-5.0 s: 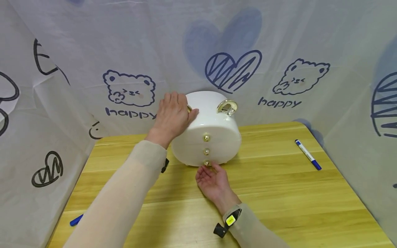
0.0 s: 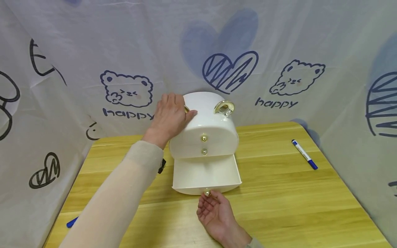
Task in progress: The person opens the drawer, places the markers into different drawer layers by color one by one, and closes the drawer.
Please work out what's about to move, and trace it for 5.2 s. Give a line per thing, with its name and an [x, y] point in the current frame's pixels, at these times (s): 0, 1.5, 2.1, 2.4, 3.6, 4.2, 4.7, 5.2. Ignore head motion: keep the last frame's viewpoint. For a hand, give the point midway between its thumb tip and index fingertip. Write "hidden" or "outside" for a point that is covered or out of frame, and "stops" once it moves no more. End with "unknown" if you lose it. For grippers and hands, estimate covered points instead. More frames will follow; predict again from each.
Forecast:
right hand: [206, 189] [250, 179] [268, 167] [273, 163] [287, 155] [299, 155] [302, 158] [302, 159]

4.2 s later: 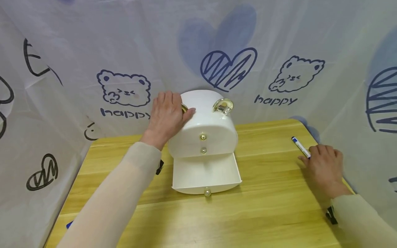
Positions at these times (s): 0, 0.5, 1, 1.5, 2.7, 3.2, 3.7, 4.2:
white marker with blue cap: [305, 152] [304, 151] [304, 151] [305, 150] [297, 149] [292, 146] [285, 142] [276, 140]
right hand: [299, 152] [301, 155] [302, 156] [301, 156] [296, 153] [291, 150] [285, 145] [278, 144]

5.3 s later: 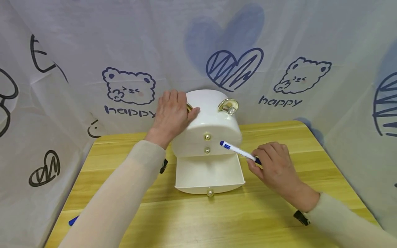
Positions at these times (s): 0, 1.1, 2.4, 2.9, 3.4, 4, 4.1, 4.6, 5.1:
white marker with blue cap: [241, 152] [216, 167] [208, 172] stops
left hand: [189, 109] [189, 109] [189, 109] [189, 109] [190, 109] [178, 108] [174, 110] [161, 133] [157, 149]
right hand: [247, 155] [221, 167] [222, 166] [220, 162] [223, 156] [234, 122] [234, 116] [223, 99] [216, 104]

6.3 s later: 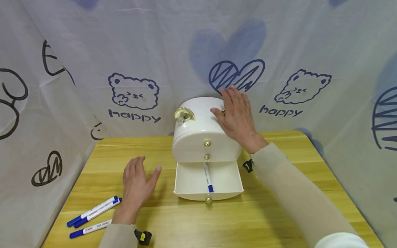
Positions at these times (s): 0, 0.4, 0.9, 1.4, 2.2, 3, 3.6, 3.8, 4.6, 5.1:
white marker with blue cap: [96, 227] [96, 227] [96, 227] [96, 227] [96, 227] [96, 227] [96, 227] [96, 227] [100, 220] [111, 213]
left hand: [152, 161] [145, 162] [120, 170] [104, 184] [103, 198] [104, 215] [106, 213] [106, 214] [103, 220] [116, 211]
right hand: [215, 101] [216, 107] stops

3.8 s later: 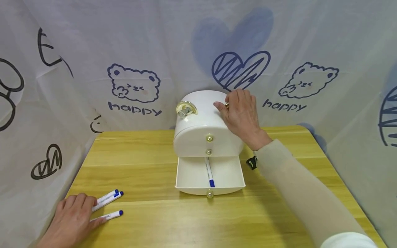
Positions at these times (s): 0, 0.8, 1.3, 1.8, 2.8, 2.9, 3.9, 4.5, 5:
white marker with blue cap: [99, 218] [100, 217] [111, 210] [132, 199] [136, 186] [135, 184] [143, 164] [163, 165] [178, 167]
left hand: [108, 208] [105, 214] [118, 205] [134, 195] [135, 184] [135, 182] [142, 165] [159, 166] [172, 167]

